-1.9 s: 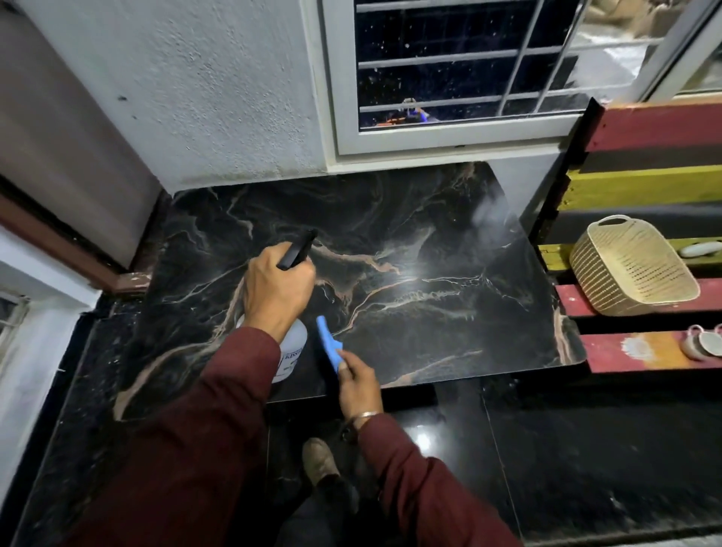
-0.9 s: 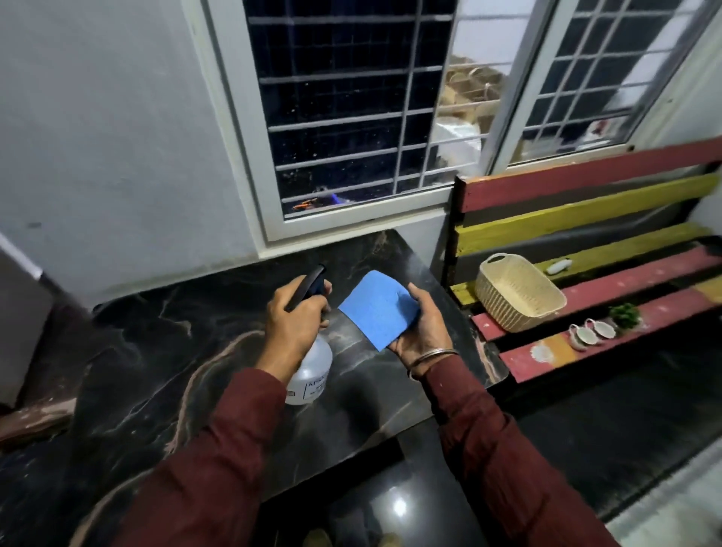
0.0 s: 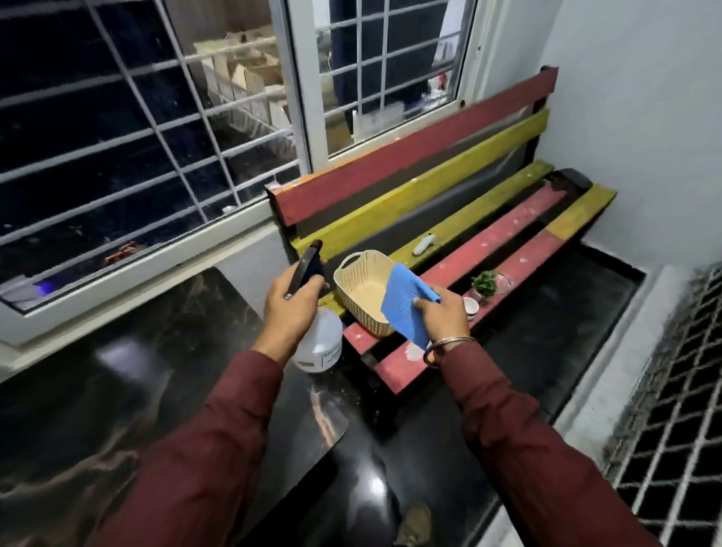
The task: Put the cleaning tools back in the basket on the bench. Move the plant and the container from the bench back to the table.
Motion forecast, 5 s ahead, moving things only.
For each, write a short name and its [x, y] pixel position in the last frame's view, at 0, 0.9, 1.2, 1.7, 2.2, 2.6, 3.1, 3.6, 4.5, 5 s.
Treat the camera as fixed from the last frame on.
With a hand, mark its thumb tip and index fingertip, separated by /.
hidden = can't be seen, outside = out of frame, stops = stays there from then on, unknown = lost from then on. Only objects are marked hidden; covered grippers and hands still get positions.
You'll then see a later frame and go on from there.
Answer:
clear spray bottle with black trigger: [318, 330] [366, 257] [369, 272] [367, 287] [369, 280] [361, 282] stops
blue cloth: [406, 302] [409, 268] [400, 284] [392, 293] [377, 311] [384, 309] stops
left hand: [320, 280]/[327, 282] [379, 215]/[372, 218] [373, 246]/[369, 242] [369, 265]/[365, 261] [363, 259]/[358, 255] [398, 256]/[396, 238] [492, 275]/[474, 259] [500, 293]/[479, 274] [478, 293]/[477, 281] [493, 292]/[487, 280]
right hand: [417, 305]/[412, 299] [417, 255]/[418, 253] [407, 271]/[405, 271] [398, 284]/[396, 285] [374, 300]/[382, 301] [435, 271]/[437, 261] [517, 277]/[519, 272] [506, 287]/[514, 280] [492, 286]/[506, 270] [498, 282]/[508, 266]

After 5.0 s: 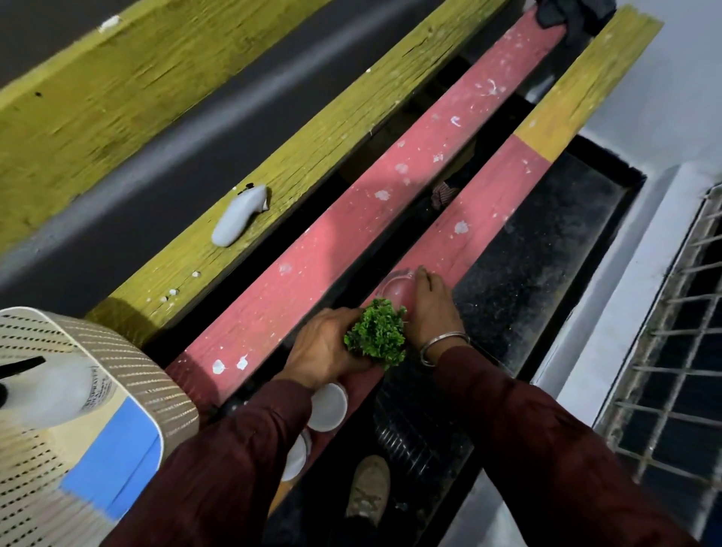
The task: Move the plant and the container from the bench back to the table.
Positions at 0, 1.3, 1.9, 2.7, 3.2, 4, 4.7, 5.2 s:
round clear glass container: [398, 292] hidden hidden hidden hidden outside hidden hidden

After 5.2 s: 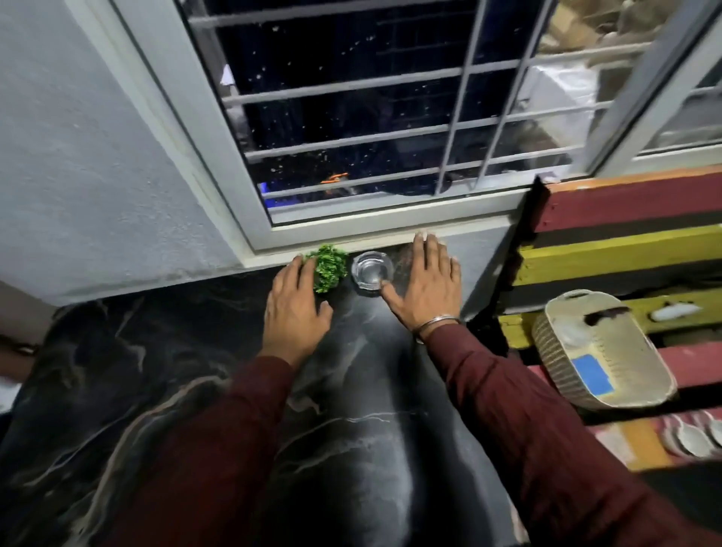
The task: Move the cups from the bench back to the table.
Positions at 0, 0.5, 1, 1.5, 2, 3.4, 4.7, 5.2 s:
small white cup: [690, 440] [690, 440] [690, 440] [690, 440] [684, 419] [302, 346] [104, 315] [136, 309]
small white cup: [715, 434] [715, 434] [715, 434] [715, 434] [714, 409] [427, 307] [170, 313] [183, 310]
left hand: [324, 305]/[309, 260] [504, 337]/[502, 284] [704, 404]/[702, 364] [667, 425]/[685, 396] [692, 433]/[676, 403] [327, 323]/[281, 330] [128, 308]/[96, 312] [162, 310]/[126, 308]
right hand: [385, 279]/[423, 233] [659, 366]/outside outside [719, 437]/outside [704, 415]/[719, 401] [398, 329]/[419, 292] [156, 338]/[175, 307] [184, 319]/[177, 301]

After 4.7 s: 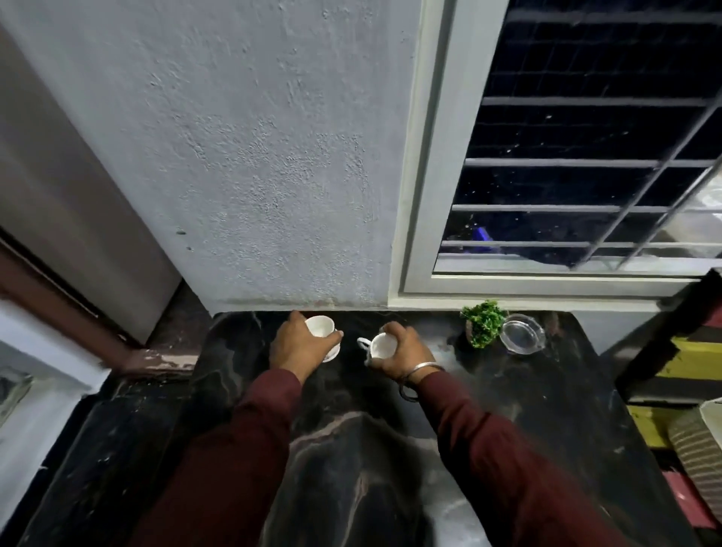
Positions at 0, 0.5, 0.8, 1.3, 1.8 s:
small white cup: [382, 347] [365, 340] [360, 332] [366, 325] [367, 323]
left hand: [342, 332]/[306, 327] [342, 335]/[307, 324] [328, 318]/[310, 328] [316, 335]/[319, 331] [319, 324]/[317, 325]
right hand: [364, 369]/[377, 339] [362, 349]/[355, 329] [364, 353]/[356, 310] [355, 339]/[372, 317] [355, 336]/[382, 305]

